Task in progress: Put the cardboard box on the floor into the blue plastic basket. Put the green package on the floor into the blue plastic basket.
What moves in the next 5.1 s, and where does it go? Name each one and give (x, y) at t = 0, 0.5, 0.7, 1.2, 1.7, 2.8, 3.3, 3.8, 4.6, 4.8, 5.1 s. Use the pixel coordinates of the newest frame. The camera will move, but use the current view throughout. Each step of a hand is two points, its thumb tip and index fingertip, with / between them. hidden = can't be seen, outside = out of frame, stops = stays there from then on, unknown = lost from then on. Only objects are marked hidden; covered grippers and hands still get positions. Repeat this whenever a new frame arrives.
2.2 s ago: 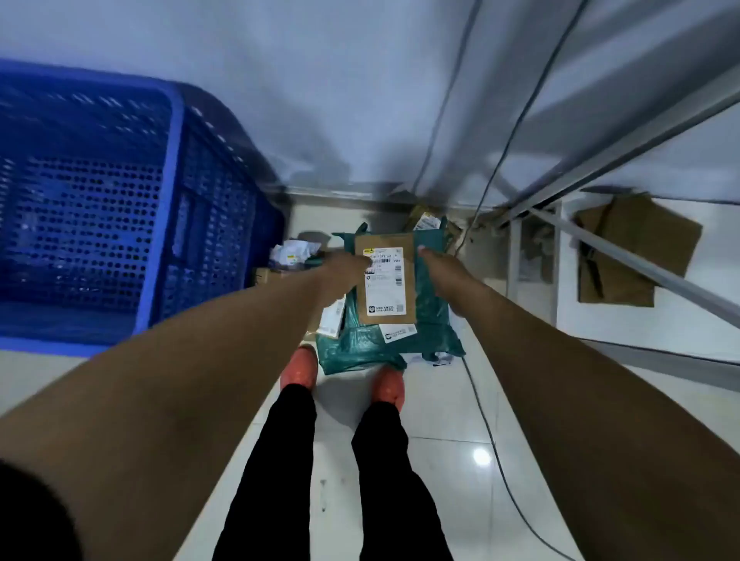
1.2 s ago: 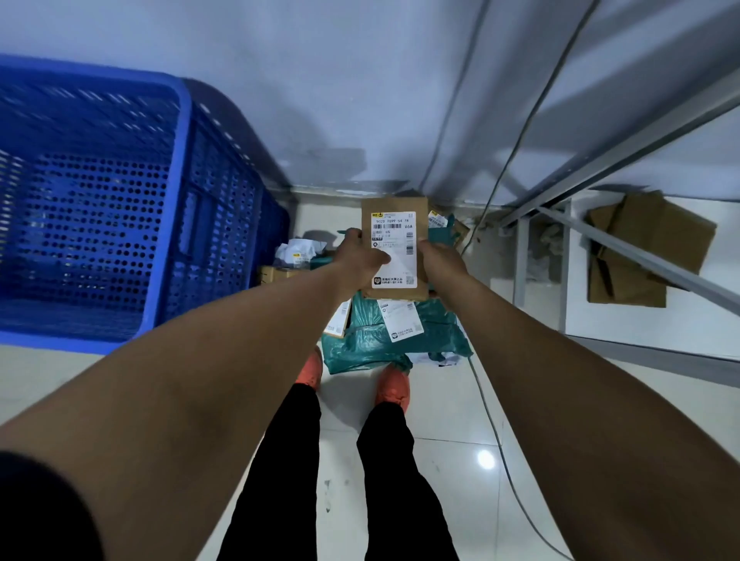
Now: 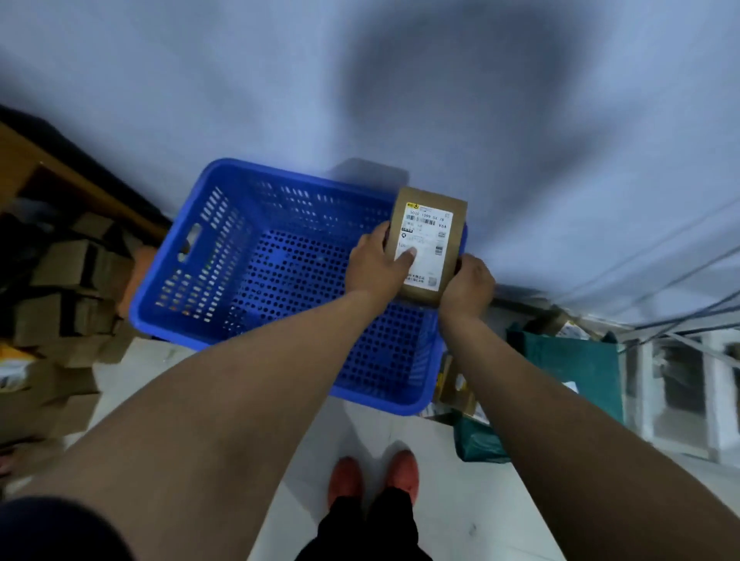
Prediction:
brown cardboard box with white label: (424, 245) (307, 259) (285, 254) (274, 249) (263, 248) stops
green package with white label: (572, 376) (572, 376) (572, 376) (572, 376) (572, 376) (572, 376) (561, 390) (577, 377) (406, 306) (355, 308) (331, 295)
left hand: (416, 250)/(397, 227) (287, 256)/(284, 247) (268, 253)/(268, 249) (255, 246)/(257, 246) (292, 222)/(294, 221) (569, 393)/(557, 389) (568, 406)/(530, 388) (570, 389)/(537, 370) (387, 314)/(391, 321) (337, 306)/(339, 317) (320, 282)/(313, 292)
right hand: (466, 259)/(444, 267) (321, 255)/(311, 269) (296, 248)/(283, 257) (282, 245)/(271, 252) (306, 227)/(302, 235) (637, 412)/(635, 420) (605, 407)/(596, 405) (638, 404)/(631, 394) (471, 326)/(471, 305) (415, 322)/(411, 312) (376, 308)/(370, 312)

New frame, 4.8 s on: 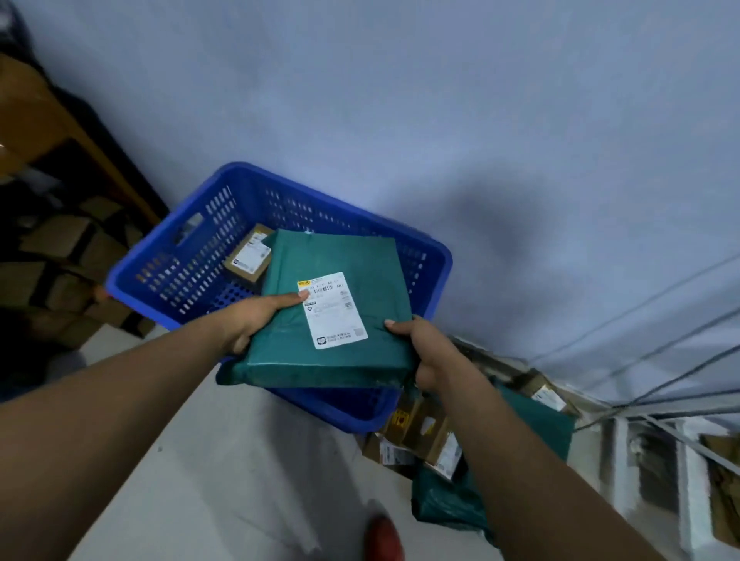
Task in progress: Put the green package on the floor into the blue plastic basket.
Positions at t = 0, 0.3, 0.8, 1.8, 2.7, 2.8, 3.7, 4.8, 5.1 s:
green package with white label: (330, 310) (310, 299) (302, 301) (299, 302) (295, 289) stops
glossy green package with white label: (532, 428) (532, 428) (532, 428) (532, 428) (532, 428) (532, 428) (532, 428) (540, 474) (552, 465)
left hand: (311, 297)/(311, 313) (301, 278)/(293, 292) (287, 277)/(283, 274) (246, 290)/(236, 309) (295, 265)/(300, 282) (339, 255)/(338, 274) (530, 447)/(521, 451) (525, 483)/(502, 454) (540, 483)/(508, 453)
right hand: (384, 327)/(383, 319) (351, 316)/(344, 319) (317, 321)/(320, 326) (316, 318)/(328, 325) (344, 286)/(338, 303) (359, 270)/(346, 284) (601, 497)/(601, 503) (567, 508)/(564, 511) (600, 505)/(594, 503)

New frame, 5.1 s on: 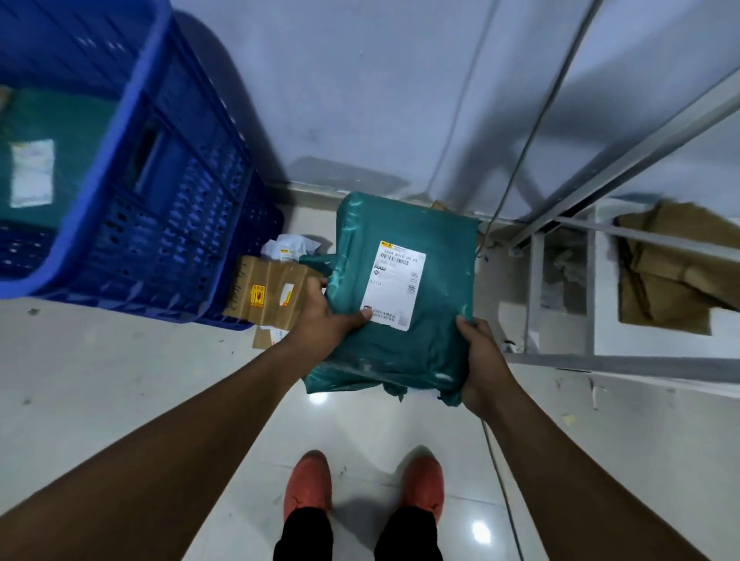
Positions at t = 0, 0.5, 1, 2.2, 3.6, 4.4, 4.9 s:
glossy green package with white label: (401, 289) (371, 220) (94, 96) outside (120, 183) (114, 156) (112, 160)
left hand: (371, 311)/(338, 289) (315, 249)/(295, 241) outside/(1, 157) outside (89, 207)/(90, 233) (33, 193)/(49, 212) (13, 179)/(28, 195)
right hand: (455, 317)/(450, 318) (446, 266)/(437, 255) (209, 145)/(217, 165) (26, 157)/(29, 165) (131, 217)/(161, 239) (151, 217)/(157, 228) (145, 222)/(153, 230)

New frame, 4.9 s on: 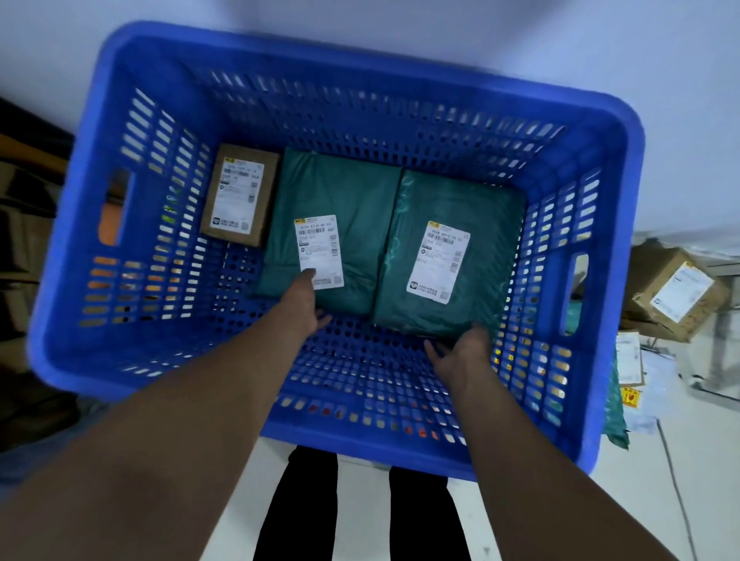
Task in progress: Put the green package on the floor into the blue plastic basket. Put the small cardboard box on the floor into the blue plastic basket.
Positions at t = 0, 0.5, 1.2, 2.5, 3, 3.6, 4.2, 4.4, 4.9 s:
small cardboard box with white label: hidden hidden hidden (622, 359) outside (557, 325) (262, 292) (267, 314) (311, 327)
left hand: (320, 270)/(327, 282) (369, 237)/(375, 246) outside (647, 374)/(619, 351) outside (552, 341)/(528, 298) (278, 273)/(264, 262) (257, 280)/(230, 274) (316, 332)/(309, 320)
right hand: (469, 321)/(455, 318) (442, 275)/(428, 289) outside (649, 366)/(640, 362) outside (595, 359)/(577, 347) (276, 301)/(279, 291) (273, 312)/(277, 298) (317, 322)/(313, 309)

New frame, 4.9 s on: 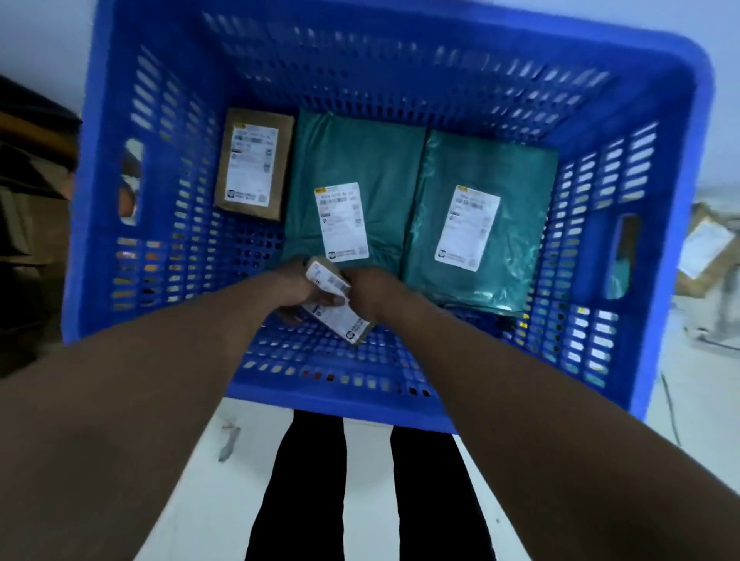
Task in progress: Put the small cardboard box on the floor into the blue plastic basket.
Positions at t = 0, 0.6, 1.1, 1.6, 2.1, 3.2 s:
small cardboard box with white label: (338, 301) (423, 323) (468, 329) stops
small cardboard box with white label: (589, 341) (589, 341) (589, 341) (589, 341) (589, 341) (643, 347)
left hand: (346, 306)/(334, 293) (377, 331)/(372, 339) (433, 344)/(432, 324) (442, 303)/(433, 310) outside (657, 357)/(623, 348)
right hand: (345, 295)/(338, 282) (404, 317)/(404, 303) (438, 326)/(443, 324) (488, 334)/(485, 327) outside (641, 349)/(643, 344)

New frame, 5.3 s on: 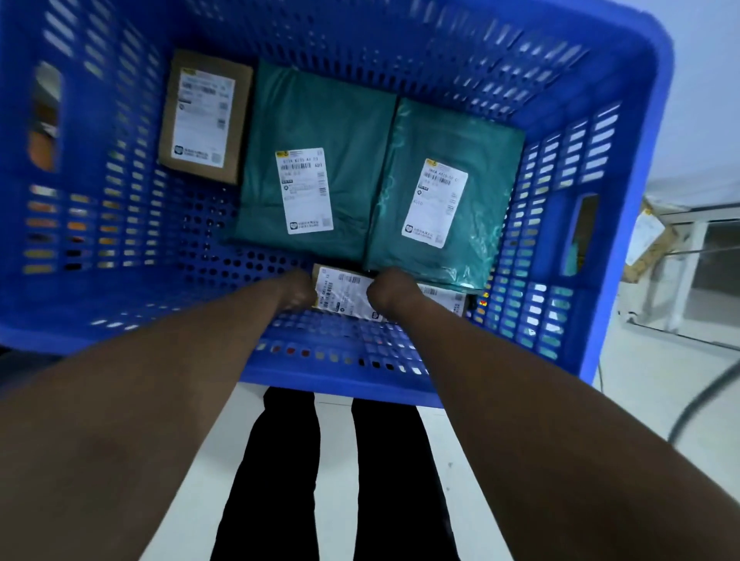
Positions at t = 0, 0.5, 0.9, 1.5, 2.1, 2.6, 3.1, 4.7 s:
small cardboard box with white label: (604, 304) (604, 304) (604, 304) (604, 304) (577, 283) (665, 333) outside (263, 271)
left hand: (303, 300)/(302, 307) (415, 219)/(394, 238) outside (662, 351)/(663, 360) (585, 299)/(562, 293) (685, 330)/(659, 329) outside (245, 269)/(220, 266)
right hand: (380, 290)/(380, 294) (478, 239)/(470, 245) outside (724, 355)/(717, 357) (595, 300)/(581, 297) (695, 336)/(679, 339) outside (299, 267)/(297, 272)

